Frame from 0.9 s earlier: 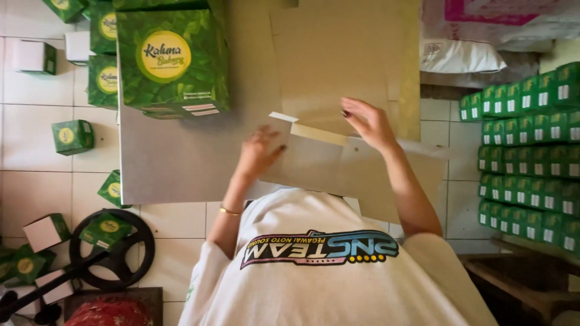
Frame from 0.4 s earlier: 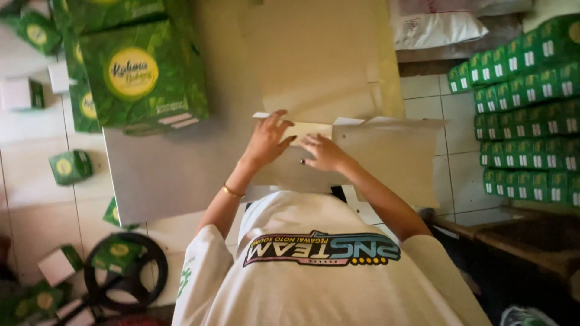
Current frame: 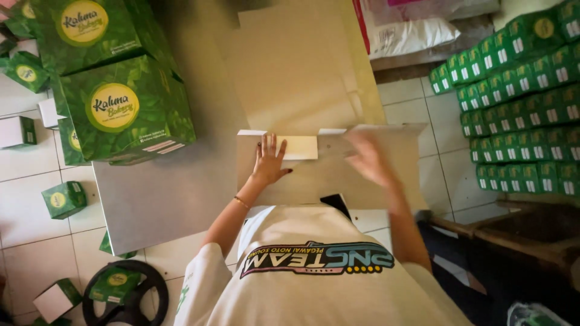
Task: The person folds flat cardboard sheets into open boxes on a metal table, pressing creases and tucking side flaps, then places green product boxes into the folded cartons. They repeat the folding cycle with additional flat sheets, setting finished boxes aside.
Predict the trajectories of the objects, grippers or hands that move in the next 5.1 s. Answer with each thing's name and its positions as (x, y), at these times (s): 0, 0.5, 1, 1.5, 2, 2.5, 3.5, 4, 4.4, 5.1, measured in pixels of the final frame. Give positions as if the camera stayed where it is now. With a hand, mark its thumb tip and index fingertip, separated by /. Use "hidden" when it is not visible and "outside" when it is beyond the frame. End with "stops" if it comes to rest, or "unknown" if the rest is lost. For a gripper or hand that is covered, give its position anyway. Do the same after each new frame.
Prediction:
die-cut cardboard box blank: (330, 167) (321, 166) (281, 94) (274, 88) (270, 104) (271, 108) (273, 110) (272, 109) (269, 97) (272, 93)
left hand: (292, 170)/(284, 138) (234, 171)/(220, 162) (279, 188)/(272, 178) (244, 157)/(238, 154) (278, 165)/(264, 170) (264, 173)/(264, 175) (268, 176)/(268, 181) (270, 177)/(270, 180) (252, 166)/(256, 168) (271, 166)/(276, 168)
right hand: (354, 158)/(351, 138) (398, 158)/(401, 151) (286, 117)/(265, 82) (268, 186)/(266, 165) (280, 194)/(281, 189) (278, 206)/(275, 186) (274, 211)/(276, 190) (272, 209)/(278, 195) (284, 185)/(286, 183) (282, 167)/(283, 165)

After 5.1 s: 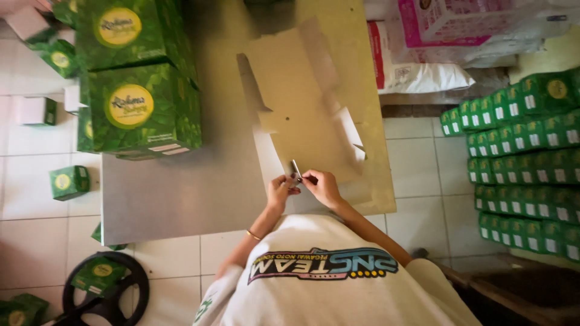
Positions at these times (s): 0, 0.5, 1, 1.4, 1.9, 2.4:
left hand: (291, 177)/(296, 180) (286, 176)/(288, 180) (284, 178)/(277, 183) (278, 182)/(274, 182) (281, 182)/(280, 184) (276, 178)/(271, 176)
right hand: (303, 179)/(304, 177) (297, 187)/(295, 180) (298, 183)/(289, 171) (287, 177)/(284, 175) (289, 176)/(286, 174) (342, 139)/(349, 126)

